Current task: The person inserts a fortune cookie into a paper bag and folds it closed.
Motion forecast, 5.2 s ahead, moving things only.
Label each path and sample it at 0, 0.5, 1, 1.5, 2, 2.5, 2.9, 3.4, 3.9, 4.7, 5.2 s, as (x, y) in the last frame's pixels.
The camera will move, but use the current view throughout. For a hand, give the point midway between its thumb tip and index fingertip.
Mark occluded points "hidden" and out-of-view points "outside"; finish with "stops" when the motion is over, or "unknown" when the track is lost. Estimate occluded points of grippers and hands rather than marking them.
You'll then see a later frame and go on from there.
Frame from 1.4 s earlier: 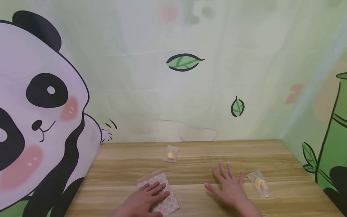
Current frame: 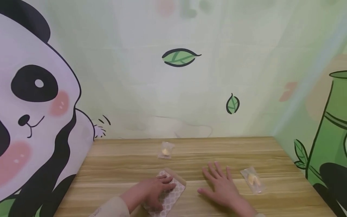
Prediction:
left hand: (168, 190) (170, 180) (175, 186) (176, 187) (177, 185) (177, 186) (177, 185) (180, 186) stops
right hand: (196, 172) (191, 172) (187, 175) (182, 181) (182, 182) (182, 182) (183, 182) (182, 181) (182, 180) (182, 184) (182, 183)

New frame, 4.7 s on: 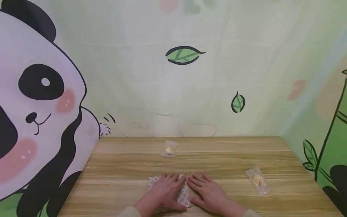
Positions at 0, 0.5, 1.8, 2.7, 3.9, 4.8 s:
patterned paper bag: (171, 192) (171, 191) (170, 189) (164, 188) stops
wrapped fortune cookie: (170, 149) (170, 149) (170, 149) (170, 149) (167, 151) (181, 161)
left hand: (183, 186) (183, 186) (177, 183) (169, 181) stops
right hand: (185, 183) (185, 182) (184, 184) (178, 151) (166, 144) (179, 157)

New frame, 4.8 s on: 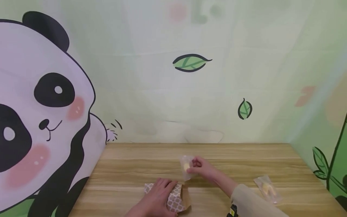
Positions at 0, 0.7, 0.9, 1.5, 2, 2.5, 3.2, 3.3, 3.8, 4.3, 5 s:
wrapped fortune cookie: (187, 167) (187, 188) (187, 188) (190, 188) (192, 195) (190, 196) (189, 194) (189, 194) (189, 192) hidden hidden
right hand: (185, 162) (188, 180) (188, 178) (188, 177) (190, 184) (189, 185) (191, 180) (190, 180) (190, 180) (189, 180) (232, 171)

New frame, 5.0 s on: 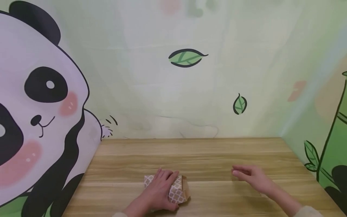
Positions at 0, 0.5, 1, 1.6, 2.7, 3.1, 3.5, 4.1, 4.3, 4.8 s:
wrapped fortune cookie: (262, 182) (262, 182) (259, 181) (249, 178) (219, 177) (198, 177) (195, 183) (195, 184) (192, 183) (191, 186)
right hand: (227, 165) (257, 167) (252, 172) (245, 168) (213, 167) (196, 168) (193, 173) (192, 176) (191, 176) (192, 179)

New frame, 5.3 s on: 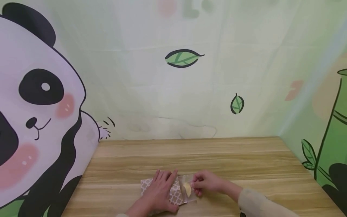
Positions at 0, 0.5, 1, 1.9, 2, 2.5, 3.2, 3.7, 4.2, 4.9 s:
patterned paper bag: (165, 191) (165, 192) (165, 192) (165, 191) (165, 191) (167, 190) (173, 181) (184, 179) (191, 181) (193, 186)
wrapped fortune cookie: (188, 188) (186, 187) (181, 190) (181, 185) hidden hidden hidden (185, 175) hidden hidden
left hand: (176, 182) (175, 182) (174, 183) (174, 183) (175, 183) (176, 183) (178, 174) (180, 166) stops
right hand: (189, 181) (187, 179) (183, 182) (181, 176) (180, 175) (182, 174) (190, 169) (190, 162) (195, 157) (195, 157)

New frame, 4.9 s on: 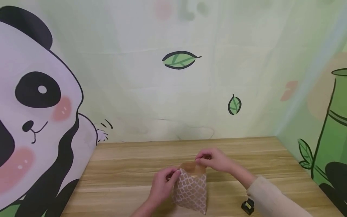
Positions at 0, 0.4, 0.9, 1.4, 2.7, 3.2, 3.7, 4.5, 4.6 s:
right hand: (193, 157) (200, 162) (198, 167) (195, 169) (199, 165) stops

